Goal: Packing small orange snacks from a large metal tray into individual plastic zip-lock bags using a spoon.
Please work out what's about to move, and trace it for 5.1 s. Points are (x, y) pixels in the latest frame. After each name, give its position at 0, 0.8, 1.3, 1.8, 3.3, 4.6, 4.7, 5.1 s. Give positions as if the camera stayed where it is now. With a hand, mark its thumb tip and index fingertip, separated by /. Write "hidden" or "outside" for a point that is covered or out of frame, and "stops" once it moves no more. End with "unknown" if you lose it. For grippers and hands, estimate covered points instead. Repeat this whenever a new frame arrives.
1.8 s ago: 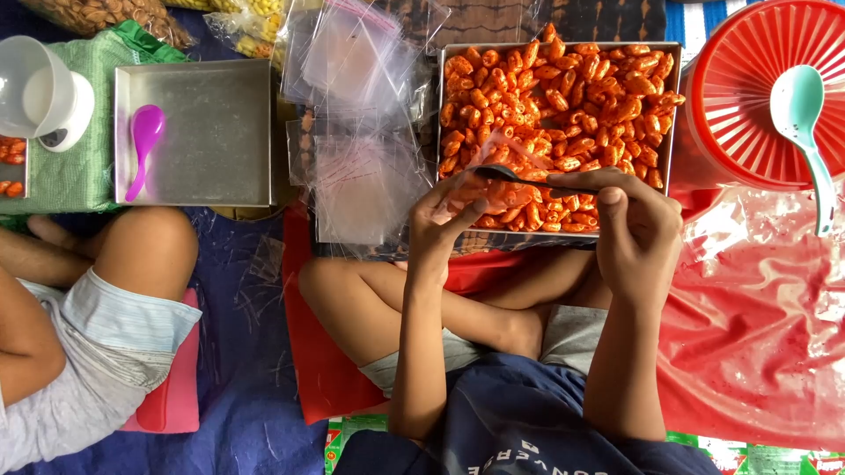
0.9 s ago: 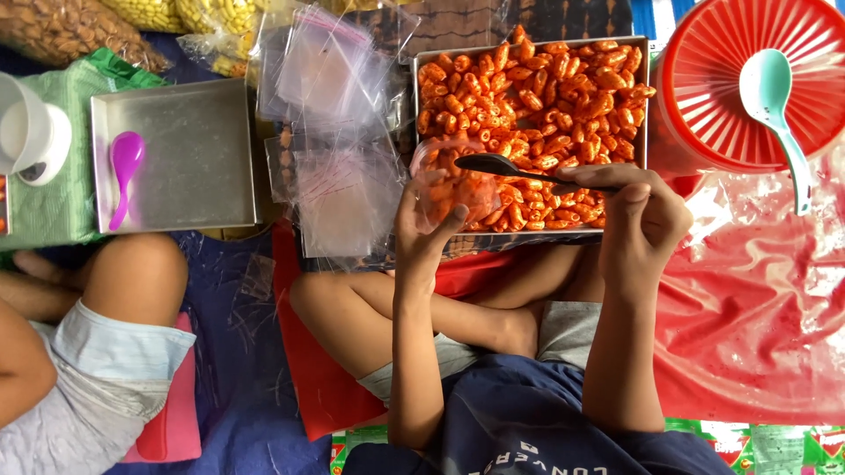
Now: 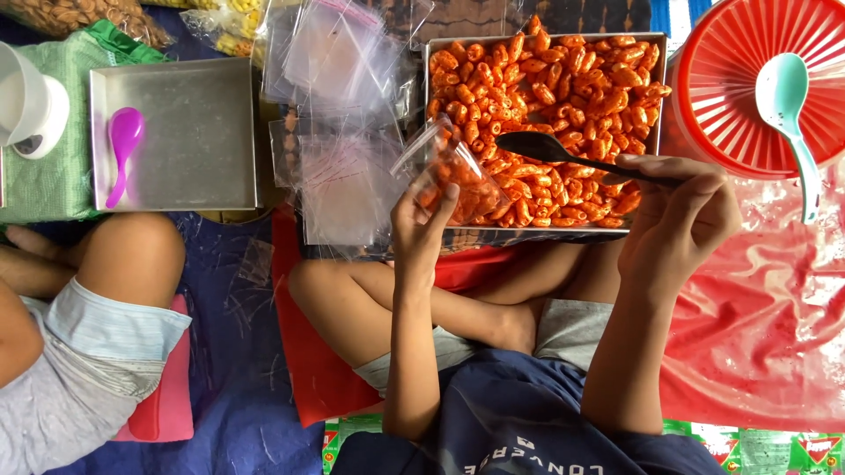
black plastic spoon: (581, 160) (618, 167) (653, 182) (662, 175) (644, 107) (649, 105) (649, 105) (636, 110)
clear zip-lock snack bag: (452, 174) (413, 171) (157, 69) (202, 60) (228, 89) stops
left hand: (457, 192)/(448, 164) (420, 188)/(403, 154) (168, 79)/(150, 65) (204, 73)/(190, 56) (342, 319)/(326, 302) (322, 320)/(303, 311) (325, 301)/(300, 289) (363, 213)/(321, 203)
right hand: (714, 180)/(664, 171) (749, 186)/(699, 178) (779, 209)/(732, 195) (776, 194)/(741, 186) (707, 131)/(680, 108) unknown

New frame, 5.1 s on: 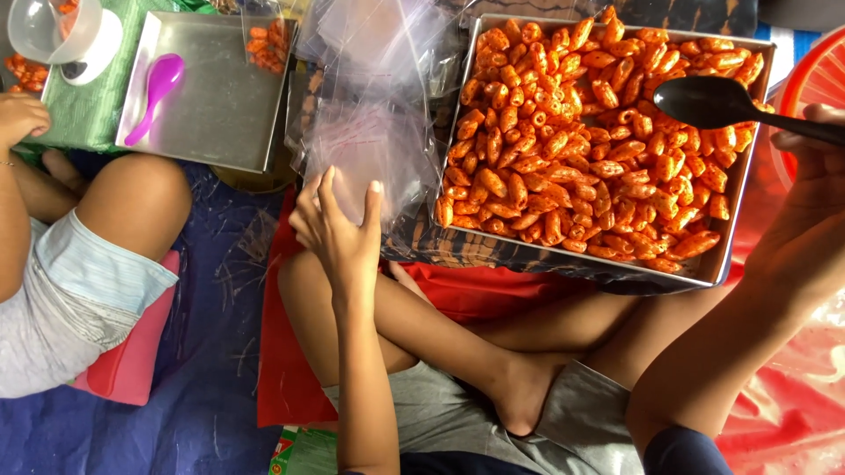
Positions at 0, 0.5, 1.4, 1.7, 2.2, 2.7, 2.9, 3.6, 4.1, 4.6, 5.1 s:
black plastic spoon: (755, 113) (747, 121) (755, 140) (755, 144) (751, 141) (670, 180) (660, 181) (649, 197) (666, 195) (675, 195) (692, 190)
clear zip-lock snack bag: hidden hidden (353, 162) (365, 167) (371, 170) (480, 176) (492, 180) (505, 190) (502, 195) (500, 191) (525, 192)
left hand: (379, 190)/(337, 171) (364, 185)/(306, 158) (370, 185)/(342, 170) (369, 179)/(364, 194) (373, 195)/(367, 170) (482, 215)/(480, 168) (488, 218)/(494, 179) (497, 222)/(508, 186) (499, 222)/(503, 191) (497, 222)/(492, 179) (492, 226)/(504, 213)
right hand: outside/(837, 119) outside/(825, 125) outside outside outside (782, 187)/(760, 183) (766, 192)/(748, 183) (752, 198)/(734, 191) (776, 196)/(761, 191) (787, 193)/(768, 191) (815, 195)/(799, 187)

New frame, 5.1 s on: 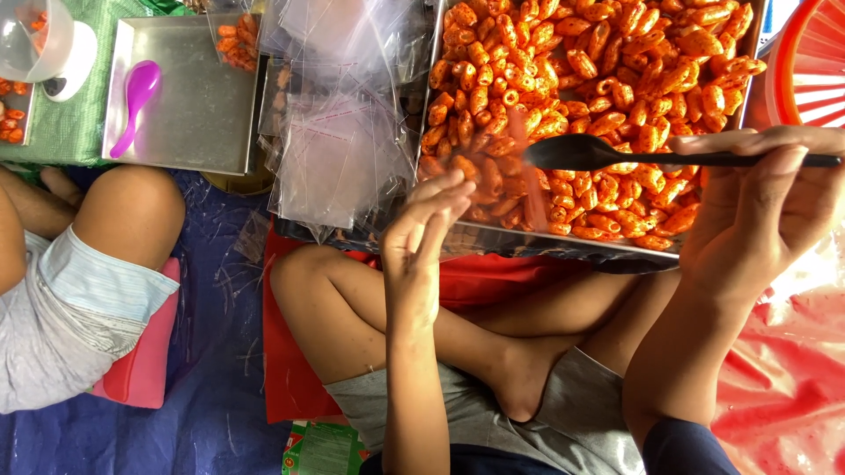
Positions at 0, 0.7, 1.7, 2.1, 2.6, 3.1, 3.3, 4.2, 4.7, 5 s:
black plastic spoon: (663, 157) (672, 159) (631, 161) (622, 163) (626, 168) (621, 169) (621, 166) (604, 174) (583, 188) (551, 212)
clear zip-lock snack bag: (483, 174) (483, 178) (450, 177) (446, 176) (448, 178) (448, 185) (449, 184) (470, 183) (483, 194) (495, 186)
left hand: (453, 212)/(463, 197) (447, 206)/(393, 158) (426, 211)/(429, 187) (439, 206)/(449, 183) (438, 207)/(454, 185) (437, 206)/(455, 185) (438, 206)/(458, 183) (459, 211)/(469, 185) (483, 208)/(493, 173) (491, 213)/(489, 168)
right hand: (792, 153)/(777, 144) (821, 155)/(793, 146) (750, 155)/(732, 146) (725, 156)/(714, 152) (730, 166)/(721, 156) (724, 164)/(714, 154) (726, 158)/(712, 150) (690, 148)/(679, 146) (642, 168)/(630, 164) (591, 212)/(587, 216)

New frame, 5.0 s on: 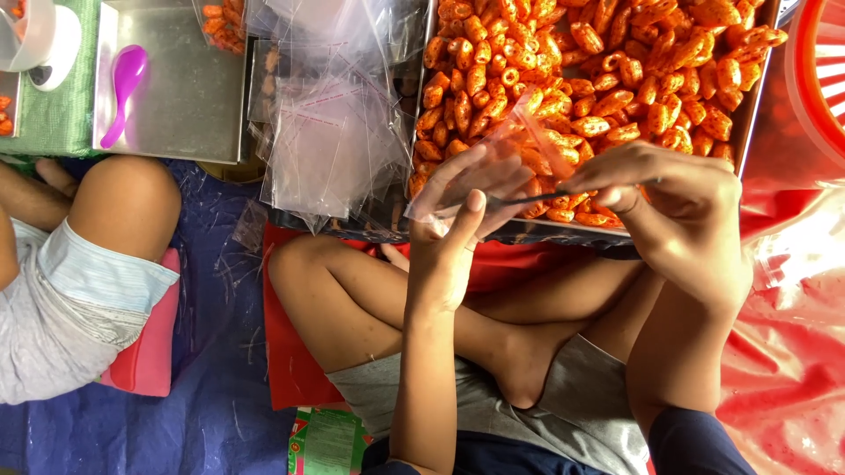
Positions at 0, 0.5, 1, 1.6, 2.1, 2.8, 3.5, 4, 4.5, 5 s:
black plastic spoon: (549, 195) (582, 179) (794, 84) (758, 84) (698, 81) (712, 72) (662, 119) (625, 155) (796, 69) (797, 32)
clear zip-lock snack bag: (488, 169) (467, 172) (456, 166) (464, 161) (469, 166) (495, 136) (515, 140) (530, 145) (504, 140) (506, 141)
left hand: (484, 199)/(482, 149) (457, 197)/(458, 150) (438, 187)/(447, 145) (451, 184)/(460, 147) (454, 184)/(466, 147) (482, 144)/(497, 106) (506, 160)/(520, 126) (501, 168)/(516, 149) (501, 176)/(508, 129) (501, 172)/(508, 137)
right hand: (593, 195)/(589, 199) (688, 176)/(680, 198) outside/(840, 113) outside/(840, 50) (742, 55)/(729, 56) (818, 56)/(808, 51) (764, 90)/(749, 82) (706, 162)/(729, 139) outside outside

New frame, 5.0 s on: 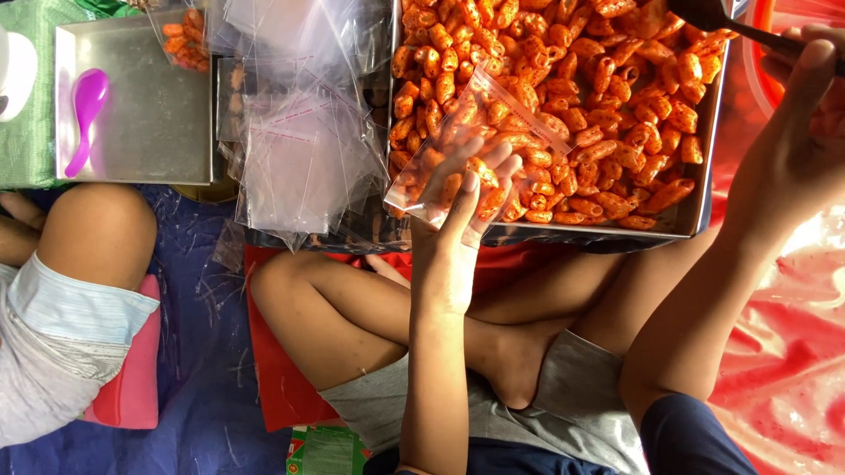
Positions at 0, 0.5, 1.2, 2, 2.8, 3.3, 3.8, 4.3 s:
black plastic spoon: (746, 29) (699, 49) (668, 75) (688, 61) (657, 102) (587, 142) (593, 149) (616, 147)
clear zip-lock snack bag: (475, 150) (474, 152) (472, 154) (482, 158) (482, 161) (482, 164) (491, 157) (495, 157)
left hand: (472, 182)/(477, 146) (470, 184)/(477, 147) (471, 182)/(476, 148) (481, 185)/(482, 148) (482, 185)/(488, 148) (484, 187)/(481, 146) (492, 194)/(484, 153) (494, 189)/(499, 150)
right hand: (815, 50)/(800, 30) (750, 48)/(746, 42) (714, 49)/(707, 42) (766, 40)/(752, 36) (761, 74)/(750, 65) (655, 106)/(648, 96) (666, 118)/(684, 83) (719, 107)/(757, 47)

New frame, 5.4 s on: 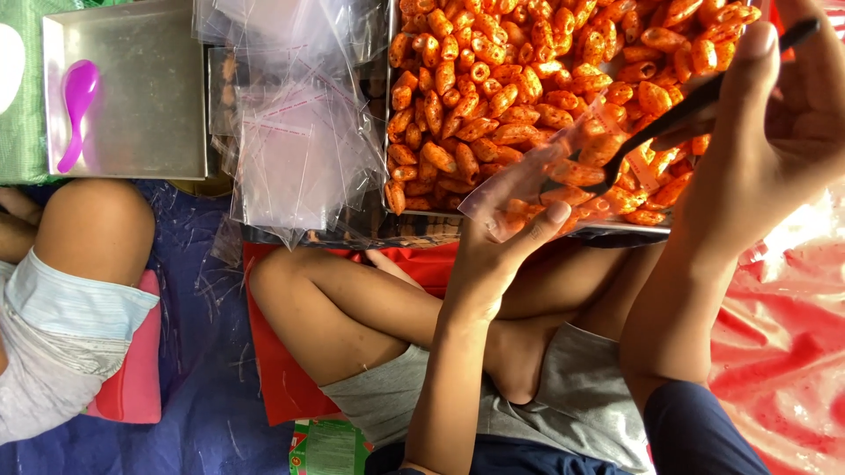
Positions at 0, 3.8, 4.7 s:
black plastic spoon: (667, 121) (701, 54) (668, 48)
clear zip-lock snack bag: (554, 177) (502, 156) (502, 158)
left hand: (568, 214)/(559, 151) (499, 199)/(483, 153) (500, 207)/(481, 161)
right hand: (764, 33)/outside (795, 47)/(763, 62) (745, 27)/(723, 30)

